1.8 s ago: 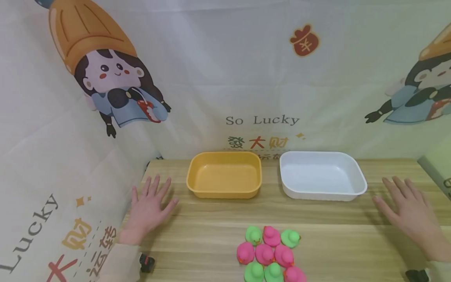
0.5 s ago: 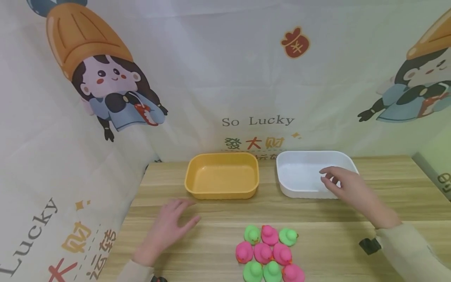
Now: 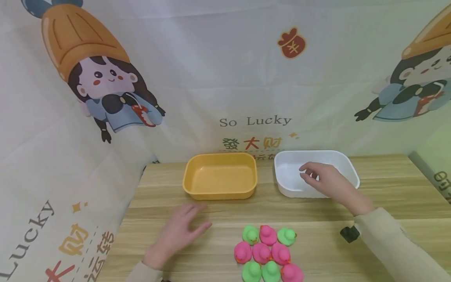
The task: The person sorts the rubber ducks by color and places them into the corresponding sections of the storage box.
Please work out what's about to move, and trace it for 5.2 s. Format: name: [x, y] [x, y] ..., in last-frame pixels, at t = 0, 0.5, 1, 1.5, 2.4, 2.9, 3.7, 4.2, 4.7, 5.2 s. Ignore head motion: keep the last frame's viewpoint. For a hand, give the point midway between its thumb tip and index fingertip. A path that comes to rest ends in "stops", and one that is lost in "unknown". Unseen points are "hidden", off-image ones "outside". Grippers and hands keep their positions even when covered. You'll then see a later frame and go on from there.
green rubber duck: [251, 272] [251, 272] [251, 272] [251, 272] [252, 271] [247, 252] [214, 190] [208, 173] stops
left hand: [205, 209] [216, 219] [234, 237] [245, 252] [250, 263] [243, 241] [212, 185] [206, 169] stops
right hand: [290, 172] [271, 171] [255, 172] [249, 172] [248, 172] [247, 170] [246, 167] stops

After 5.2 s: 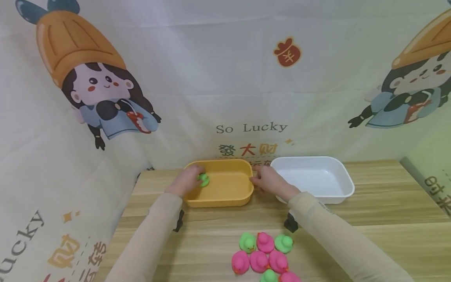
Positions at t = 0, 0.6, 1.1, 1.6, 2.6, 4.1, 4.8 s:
left hand: [201, 175] [201, 173] [202, 174] [214, 193] [257, 264] [268, 275] [267, 271]

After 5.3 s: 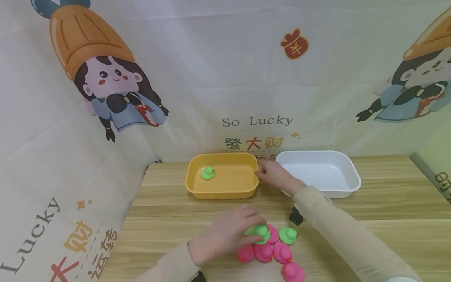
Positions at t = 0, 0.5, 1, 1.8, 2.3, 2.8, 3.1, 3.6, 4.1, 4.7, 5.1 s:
green rubber duck: [259, 233] [235, 193] [214, 176] [207, 182] stops
left hand: [257, 226] [232, 188] [213, 172] [204, 177] [205, 178] [205, 176] [210, 181] [226, 197] [244, 218] [249, 228] [248, 228]

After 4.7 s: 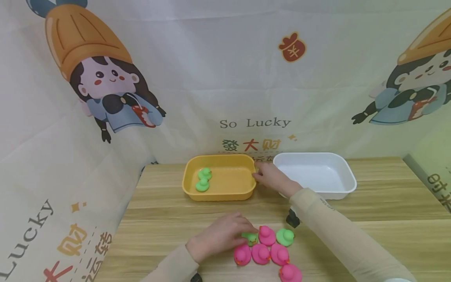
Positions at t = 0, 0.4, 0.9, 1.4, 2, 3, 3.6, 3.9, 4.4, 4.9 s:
green rubber duck: [250, 237] [250, 237] [246, 234] [239, 223] [233, 205] [216, 178] [220, 172] stops
left hand: [246, 230] [245, 230] [243, 229] [237, 215] [229, 200] [213, 174] [217, 168] stops

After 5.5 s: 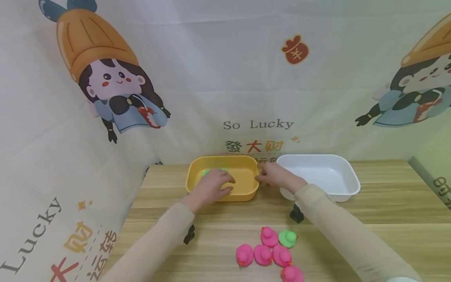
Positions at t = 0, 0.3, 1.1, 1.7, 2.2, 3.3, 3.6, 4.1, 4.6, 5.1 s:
green rubber duck: [288, 239] [288, 239] [288, 239] [288, 238] [288, 237] [256, 210] [239, 192] [219, 179] [222, 183] [223, 185]
left hand: [228, 183] [239, 199] [272, 226] [278, 231] [280, 232] [251, 206] [236, 189] [216, 176] [220, 181] [220, 184]

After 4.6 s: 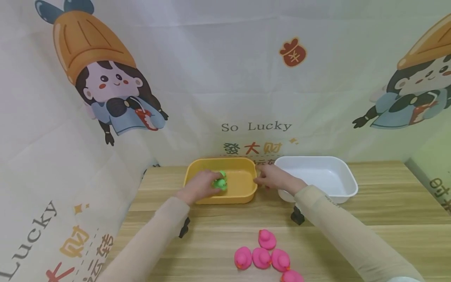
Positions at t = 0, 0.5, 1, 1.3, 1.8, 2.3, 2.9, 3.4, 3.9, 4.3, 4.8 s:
left hand: [218, 182] [218, 186] [219, 186] [218, 185] [217, 181] [219, 186] [223, 201] [230, 203] [238, 200] [248, 193] [257, 184]
right hand: [247, 171] [247, 171] [247, 171] [246, 171] [246, 171] [246, 171] [246, 173] [251, 174] [263, 178] [271, 185] [281, 196]

